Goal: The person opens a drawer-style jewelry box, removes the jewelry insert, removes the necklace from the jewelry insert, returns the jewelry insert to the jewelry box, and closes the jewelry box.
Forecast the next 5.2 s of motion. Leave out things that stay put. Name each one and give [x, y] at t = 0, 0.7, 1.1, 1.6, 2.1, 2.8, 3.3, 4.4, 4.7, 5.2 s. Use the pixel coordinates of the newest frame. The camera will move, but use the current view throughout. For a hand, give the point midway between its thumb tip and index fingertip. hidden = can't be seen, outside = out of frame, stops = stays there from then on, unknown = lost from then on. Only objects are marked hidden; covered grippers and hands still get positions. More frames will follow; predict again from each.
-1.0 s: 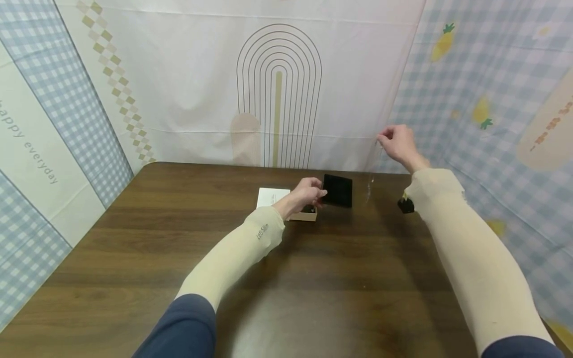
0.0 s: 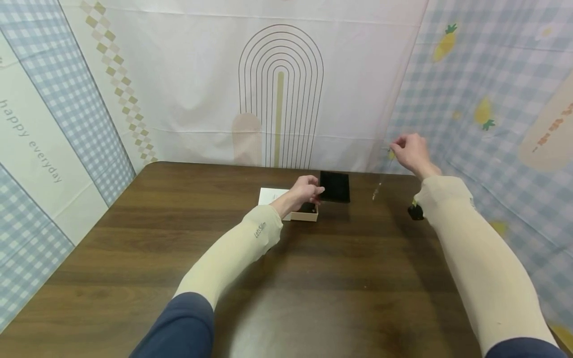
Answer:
right hand: [395, 145] [395, 154] [394, 158] [394, 161] [394, 164] [394, 168] [391, 171] [390, 179] [389, 181] [388, 184]

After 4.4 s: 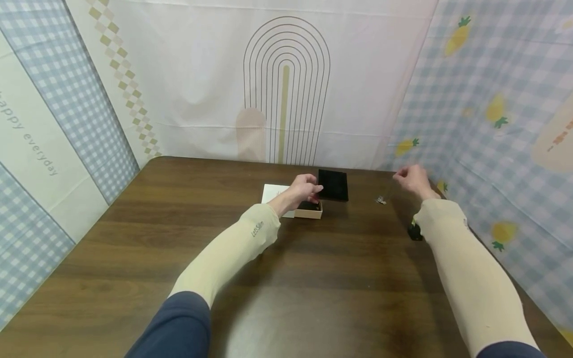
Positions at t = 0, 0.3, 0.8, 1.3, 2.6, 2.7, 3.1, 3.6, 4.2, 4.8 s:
right hand: [397, 177] [396, 179] [395, 183] [392, 187] [388, 193] [388, 193] [387, 195] [384, 186] [373, 171] [363, 167]

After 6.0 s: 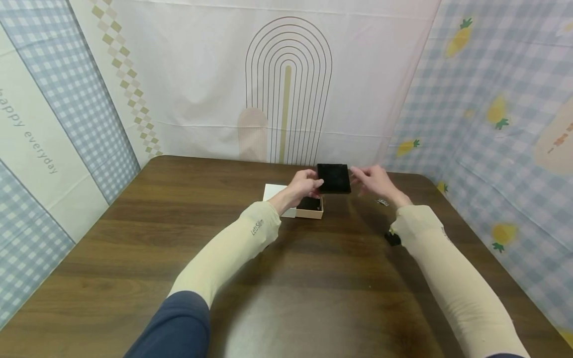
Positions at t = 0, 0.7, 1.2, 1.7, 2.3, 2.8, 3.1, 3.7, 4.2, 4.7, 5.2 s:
left hand: [324, 179] [325, 179] [324, 176] [316, 173] [306, 189] [292, 198] [290, 201] stops
right hand: [352, 174] [348, 181] [348, 179] [350, 178] [352, 176] [354, 176] [355, 178] [353, 180] [351, 183] [348, 184] [347, 188]

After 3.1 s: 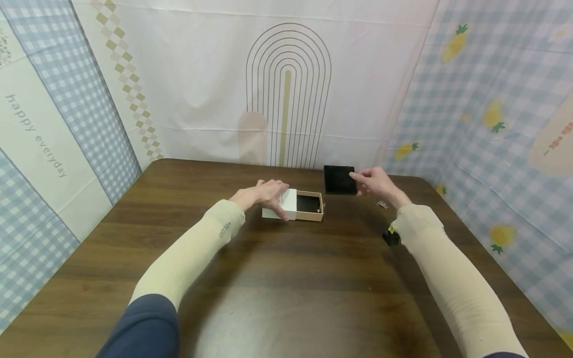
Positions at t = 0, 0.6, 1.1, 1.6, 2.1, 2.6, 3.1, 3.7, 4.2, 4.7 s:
black square jewelry insert: [340, 180] [339, 182] [337, 185] [334, 187] [331, 189] [326, 193] [321, 195] [318, 197] [315, 197] [313, 198]
right hand: [354, 180] [353, 182] [351, 185] [348, 187] [346, 190] [341, 194] [336, 195] [331, 195] stops

